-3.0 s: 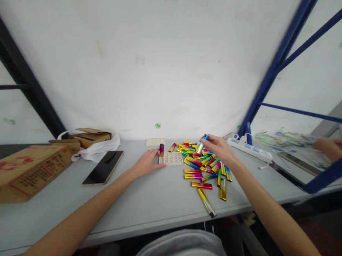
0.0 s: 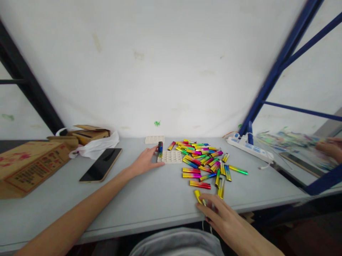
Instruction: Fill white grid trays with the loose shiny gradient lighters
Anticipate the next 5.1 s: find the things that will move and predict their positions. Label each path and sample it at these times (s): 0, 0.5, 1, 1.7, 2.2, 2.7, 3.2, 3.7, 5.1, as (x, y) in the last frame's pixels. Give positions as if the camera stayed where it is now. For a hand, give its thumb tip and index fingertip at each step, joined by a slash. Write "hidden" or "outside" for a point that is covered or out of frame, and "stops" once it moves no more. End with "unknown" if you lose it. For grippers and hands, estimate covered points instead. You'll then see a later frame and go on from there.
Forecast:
silver-gold gradient lighter: (201, 201) (193, 154) (176, 143) (174, 143) (164, 153) (160, 155) stops
right hand: (209, 227)/(195, 208) (193, 145)/(187, 141) (171, 135)/(170, 139) (170, 142)/(175, 149) (164, 150)/(168, 155) (161, 155)/(162, 153) (169, 145)/(174, 148) (199, 146)/(196, 147) (174, 143)/(178, 151)

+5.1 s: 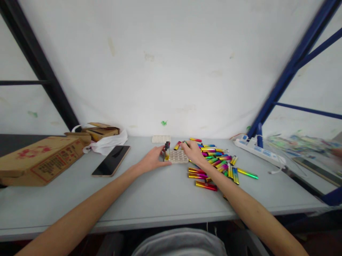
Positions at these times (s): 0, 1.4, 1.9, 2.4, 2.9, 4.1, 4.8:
green-gold gradient lighter: (185, 144) (165, 156) stops
red-gold gradient lighter: (196, 140) (195, 138) (195, 139) (198, 138) (189, 140) (175, 147) (173, 149)
right hand: (180, 143)/(184, 151) (194, 135)/(194, 136) (195, 140)/(193, 140) (189, 138)/(190, 138) (185, 139)/(184, 144) (174, 147)/(177, 152) (172, 151)/(175, 152)

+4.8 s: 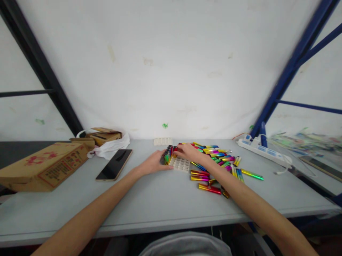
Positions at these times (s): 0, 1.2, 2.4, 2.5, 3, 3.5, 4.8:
red-gold gradient lighter: hidden (183, 138) (184, 146) (184, 147) (174, 154) stops
right hand: (174, 153)/(177, 154) (182, 137)/(182, 140) unknown

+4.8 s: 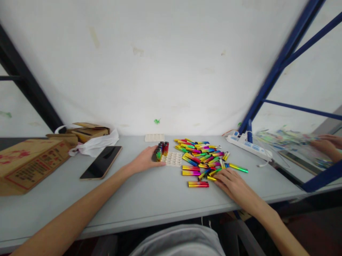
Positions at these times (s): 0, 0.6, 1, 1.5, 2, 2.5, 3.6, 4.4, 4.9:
silver-gold gradient lighter: (215, 178) (194, 145) (184, 142) (184, 145) (177, 144) (170, 149) (164, 152) stops
pink-gold gradient lighter: hidden hidden hidden hidden hidden hidden hidden (198, 147) (195, 139)
right hand: (217, 182)/(213, 179) (191, 141)/(195, 149) (182, 133)/(184, 145) (182, 137)/(185, 147) (177, 139)/(173, 146) (169, 147)/(173, 150) (163, 152)/(170, 151) (195, 151)/(195, 150) (195, 134)/(193, 136)

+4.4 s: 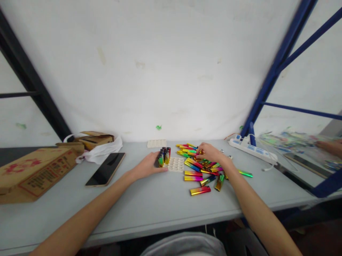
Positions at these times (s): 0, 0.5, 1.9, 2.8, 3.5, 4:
pink-gold gradient lighter: (200, 151) (196, 144) (188, 148) (167, 160) stops
right hand: (197, 156)/(197, 155) (196, 139)/(194, 141) (183, 146)/(187, 154) (166, 162)/(170, 160) (197, 143)/(199, 146) (193, 153)/(192, 151)

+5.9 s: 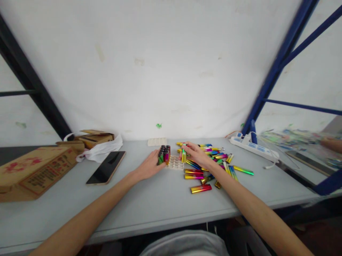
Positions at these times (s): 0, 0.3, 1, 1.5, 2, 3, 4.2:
green-gold gradient lighter: (185, 152) (185, 150) (182, 152) (172, 159) (169, 161) stops
left hand: (167, 162)/(168, 152) (168, 170)/(165, 151) (166, 169)/(163, 158) stops

